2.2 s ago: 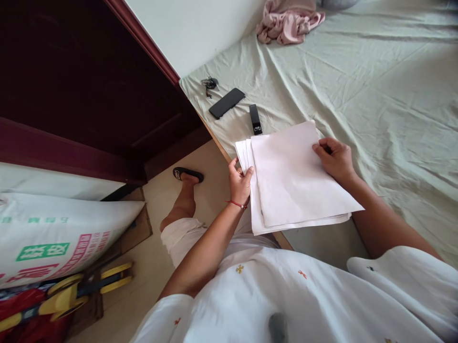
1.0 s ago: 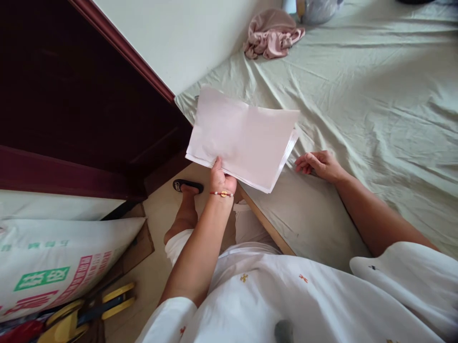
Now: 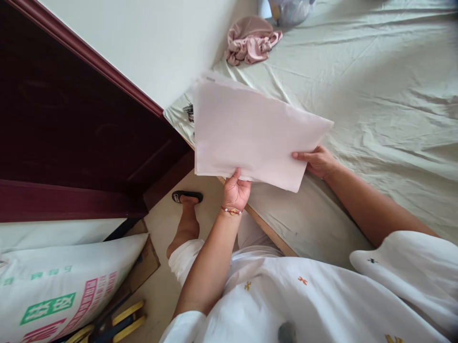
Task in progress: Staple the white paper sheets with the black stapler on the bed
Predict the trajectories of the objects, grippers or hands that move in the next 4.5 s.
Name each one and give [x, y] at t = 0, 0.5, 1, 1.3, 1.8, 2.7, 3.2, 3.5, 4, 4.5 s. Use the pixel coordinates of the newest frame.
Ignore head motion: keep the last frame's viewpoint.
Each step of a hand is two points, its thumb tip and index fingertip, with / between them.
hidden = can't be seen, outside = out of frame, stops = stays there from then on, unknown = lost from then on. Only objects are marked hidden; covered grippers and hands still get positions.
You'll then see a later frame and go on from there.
stack of white paper sheets: [254, 133] [256, 154] [258, 160] [264, 146] [260, 144] [265, 144] [261, 146] [267, 147] [263, 135] [273, 170]
left hand: [237, 167]/[234, 165] [225, 168]/[216, 158] [227, 176]/[220, 161] [233, 172]/[226, 161] [235, 175]/[229, 163] [240, 170]/[232, 163] [232, 171]/[225, 161] [234, 169]/[230, 163] [228, 165]/[227, 160] [231, 167]/[232, 164]
right hand: [292, 155]/[290, 144] [293, 157]/[292, 150] [293, 165]/[288, 155] [290, 163]/[286, 148] [291, 168]/[284, 154] [288, 165]/[289, 160] [289, 166]/[288, 154] [287, 165]/[286, 157] [289, 164]/[299, 164] [314, 127]/[298, 130]

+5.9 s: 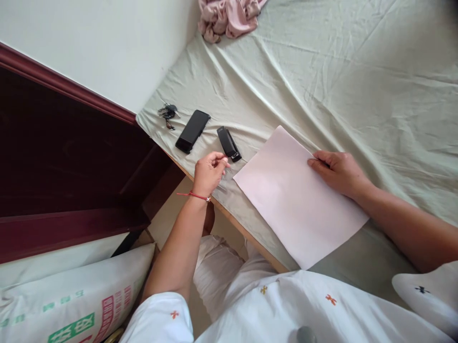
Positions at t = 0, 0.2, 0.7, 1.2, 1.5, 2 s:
stack of white paper sheets: [299, 195] [299, 194] [302, 196] [305, 196] [309, 198] [311, 200]
black stapler: [228, 144] [228, 144] [233, 150] [233, 155] stops
left hand: [230, 158]/[227, 159] [223, 143]/[215, 144] [241, 153]/[230, 156] [230, 155]/[226, 160] [232, 161]/[238, 149] [236, 166]/[237, 150]

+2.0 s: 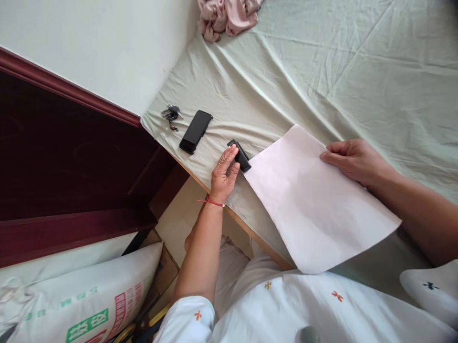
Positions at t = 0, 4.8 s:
stack of white paper sheets: [316, 198] [274, 197]
black stapler: [240, 155] [223, 158]
right hand: [320, 158]/[321, 166] [296, 183]/[294, 179]

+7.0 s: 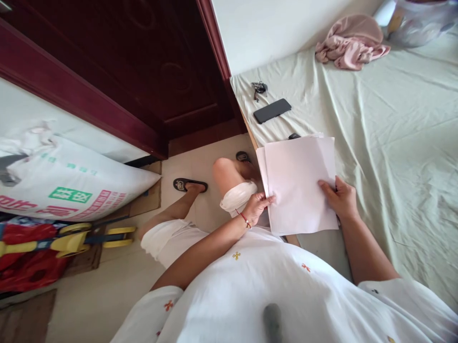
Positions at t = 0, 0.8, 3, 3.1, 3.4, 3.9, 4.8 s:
stack of white paper sheets: [298, 185] [310, 197] stops
left hand: [277, 197]/[275, 199] [279, 196]/[270, 199] [271, 184]/[264, 195] [271, 184]/[263, 195] [271, 184]/[262, 196] [271, 189]/[260, 186] [275, 195]/[269, 192]
right hand: [320, 183]/[330, 190] [333, 192]/[342, 200] [338, 189]/[351, 201] stops

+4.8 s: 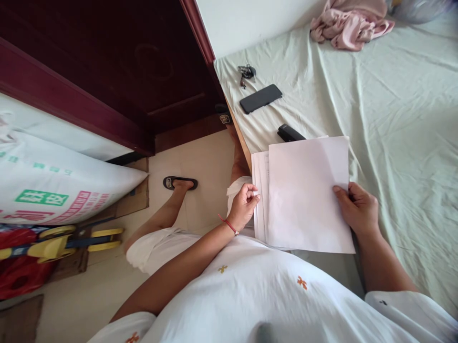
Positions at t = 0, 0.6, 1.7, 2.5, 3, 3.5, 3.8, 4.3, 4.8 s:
left hand: [263, 196]/[256, 192] [261, 195]/[254, 189] [266, 196]/[253, 204] [264, 194]/[253, 205] stops

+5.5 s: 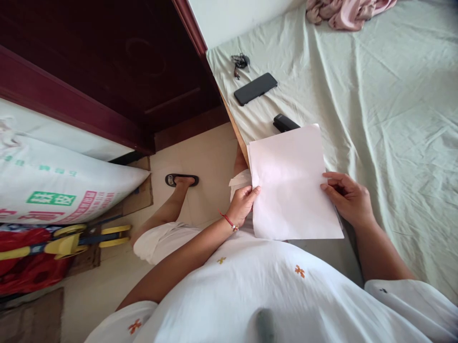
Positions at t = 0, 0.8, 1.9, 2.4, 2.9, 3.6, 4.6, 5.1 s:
stack of white paper sheets: [291, 183] [275, 159] [303, 170] [312, 170] [316, 162] [322, 152] [302, 185] [302, 181]
left hand: [264, 187]/[259, 198] [261, 173]/[256, 181] [255, 167]/[250, 149] [261, 164]/[262, 148] unknown
right hand: [322, 185]/[322, 176] [331, 184]/[324, 196] [340, 182]/[344, 172] [335, 186]/[342, 181] [327, 190]/[333, 182] [324, 186]/[329, 185] [333, 181]/[333, 169] [337, 178]/[334, 184]

